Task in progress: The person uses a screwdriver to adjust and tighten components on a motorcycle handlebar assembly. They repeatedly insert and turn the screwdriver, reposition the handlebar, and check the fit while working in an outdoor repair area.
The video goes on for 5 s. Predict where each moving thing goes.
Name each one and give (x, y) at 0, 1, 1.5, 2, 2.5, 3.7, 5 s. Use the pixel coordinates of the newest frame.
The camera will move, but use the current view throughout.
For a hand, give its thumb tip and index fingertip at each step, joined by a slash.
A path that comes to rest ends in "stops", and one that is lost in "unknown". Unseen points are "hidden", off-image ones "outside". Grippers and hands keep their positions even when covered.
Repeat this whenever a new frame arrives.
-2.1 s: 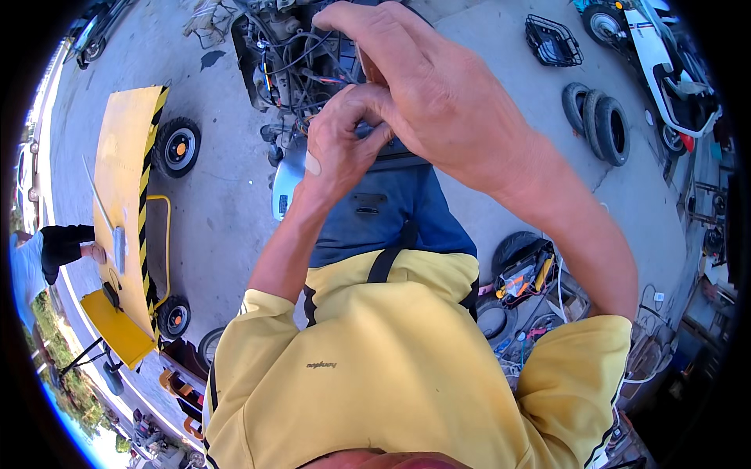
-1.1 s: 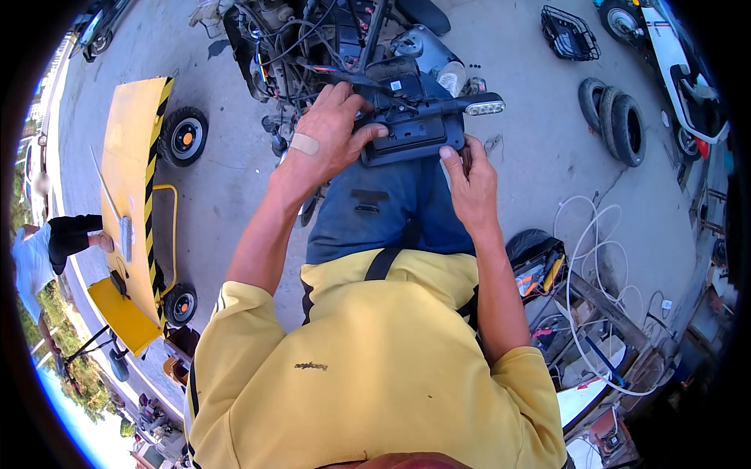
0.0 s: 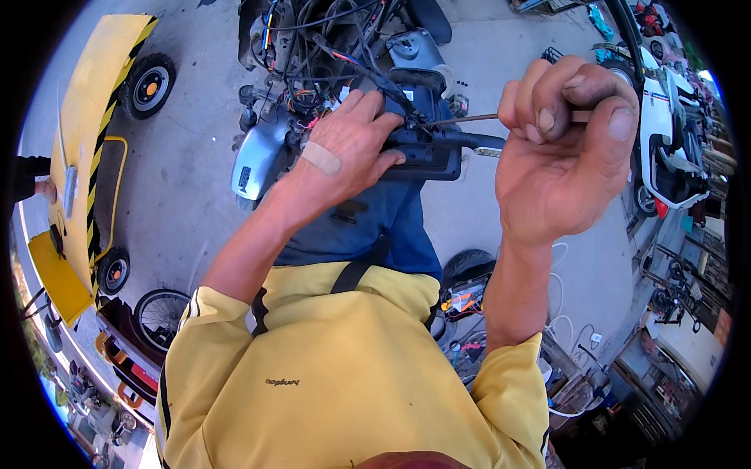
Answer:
long thin screwdriver: (499, 117) (458, 109) (465, 108) (468, 85) (466, 97) (482, 99) (495, 83)
left hand: (395, 157)/(396, 119) (397, 161)/(397, 126) (393, 156)/(392, 116) (397, 153)/(395, 115) (398, 123)/(393, 114) stops
right hand: (634, 120)/(576, 73) (572, 20)/(521, 69) (490, 95)/(490, 64) (500, 73)/(535, 58) (486, 83)/(504, 55) (490, 81)/(494, 46) (520, 39)/outside

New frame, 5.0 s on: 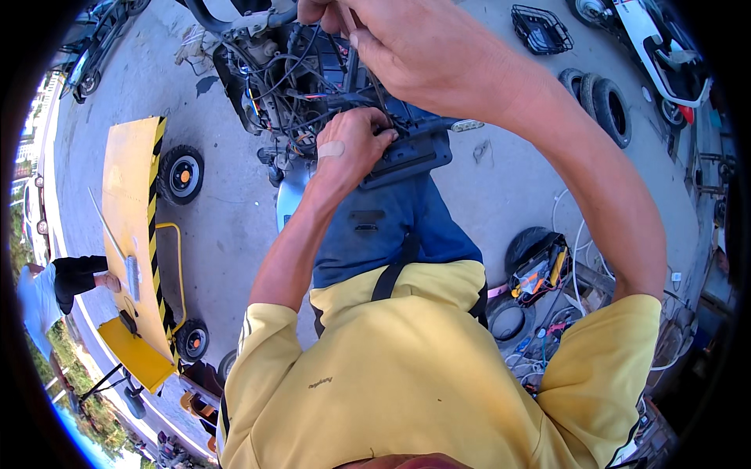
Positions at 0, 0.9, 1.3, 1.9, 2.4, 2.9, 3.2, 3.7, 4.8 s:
left hand: (390, 135)/(383, 128) (342, 119)/(343, 121) (336, 127)/(348, 130) (373, 162)/(374, 151) (372, 159)/(368, 153) (372, 161)/(371, 151) (370, 160)/(366, 153) (371, 167)/(369, 158) (358, 262)/(362, 254)
right hand: (369, 27)/(323, 8) (429, 151)/(443, 132) (424, 150)/(436, 124) (423, 151)/(439, 121) (418, 155)/(437, 124) (418, 156)/(438, 126) (417, 159)/(435, 130) (414, 162)/(432, 132) (422, 156)/(435, 128)

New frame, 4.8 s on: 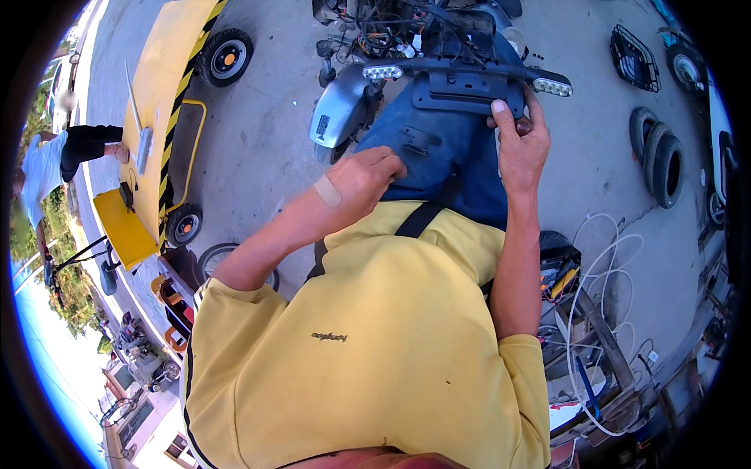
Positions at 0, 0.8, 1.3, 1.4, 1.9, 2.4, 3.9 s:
left hand: (388, 181)/(396, 174) (381, 176)/(391, 160) (423, 89)/(429, 62) (436, 84)/(444, 51) (446, 84)/(447, 65) (438, 58)/(439, 51) (450, 49)/(454, 43)

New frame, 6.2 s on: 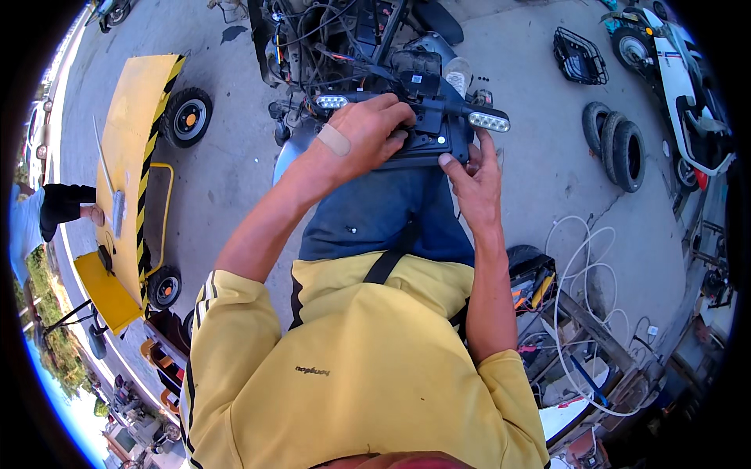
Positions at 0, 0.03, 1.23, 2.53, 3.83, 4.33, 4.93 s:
left hand: (399, 134)/(406, 120) (400, 135)/(408, 121) (412, 132)/(412, 122) (387, 129)/(395, 104) (386, 122)/(398, 90) (391, 126)/(396, 96) (386, 140)/(389, 117)
right hand: (443, 158)/(463, 127) (443, 156)/(463, 126) (442, 148)/(457, 115) (434, 140)/(458, 114) stops

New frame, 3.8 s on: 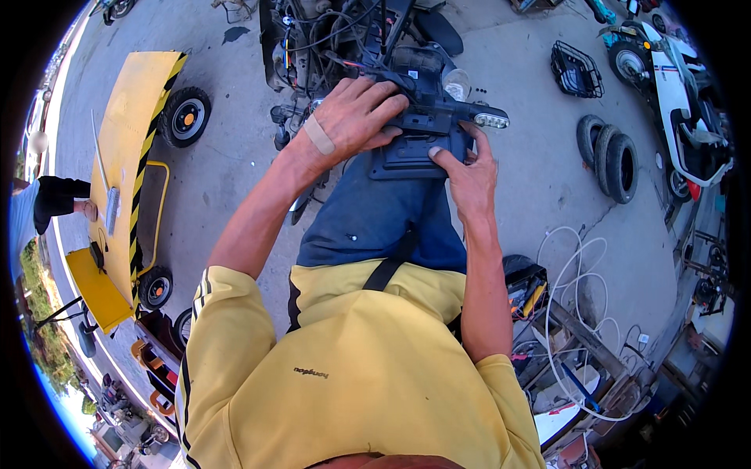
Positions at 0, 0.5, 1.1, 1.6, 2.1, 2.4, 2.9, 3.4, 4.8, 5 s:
black license plate holder with LED turn signals: (417, 131) (416, 135) (418, 134) (417, 135) (418, 137) (419, 141) (419, 149) stops
left hand: (389, 131)/(403, 100) (394, 136)/(400, 106) (388, 150)/(393, 127) (387, 153)/(396, 130) (387, 152)/(397, 130) (386, 158)/(397, 135) (380, 175)/(392, 150) (382, 172)/(394, 149) (378, 169)/(402, 149) (376, 170)/(401, 150)
right hand: (434, 150)/(459, 125) (435, 152)/(460, 126) (434, 152)/(458, 128) (434, 152)/(459, 127) (437, 156)/(463, 129) (438, 158)/(463, 132) (443, 160)/(467, 136) (443, 163)/(467, 135) (437, 160)/(458, 133) (436, 161)/(457, 135)

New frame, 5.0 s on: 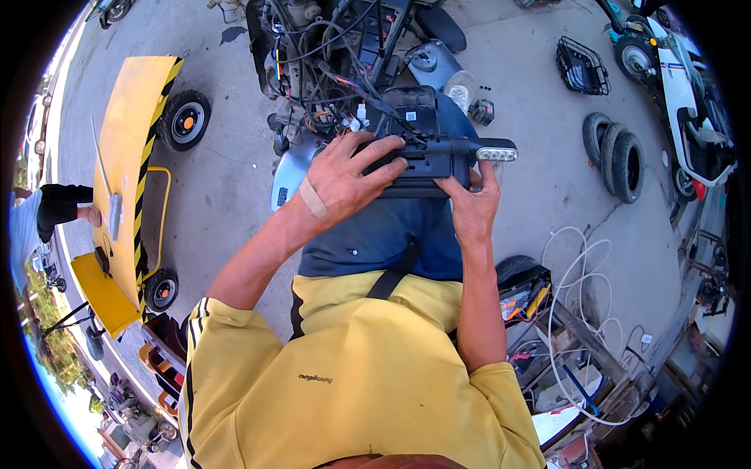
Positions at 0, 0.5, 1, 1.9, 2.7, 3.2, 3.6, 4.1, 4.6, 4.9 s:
black license plate holder with LED turn signals: (420, 159) (421, 162) (419, 161) (417, 147) (399, 139) (420, 165) (415, 160) (413, 161) (414, 160) (410, 156)
left hand: (375, 183)/(400, 164) (379, 182)/(402, 162) (407, 201)/(409, 159) (409, 182)/(397, 144) (396, 168)/(373, 138) (404, 198)/(407, 163) (387, 184)/(395, 160) (386, 180)/(392, 161) (384, 177)/(389, 157) (379, 175)/(387, 152)
right hand: (438, 172)/(459, 144) (440, 178)/(463, 142) (439, 165)/(465, 137) (419, 165)/(462, 130) (385, 172)/(448, 114) (446, 191)/(459, 143) (431, 178)/(452, 138) (430, 179)/(453, 137) (425, 177)/(447, 141) (421, 175)/(446, 143)

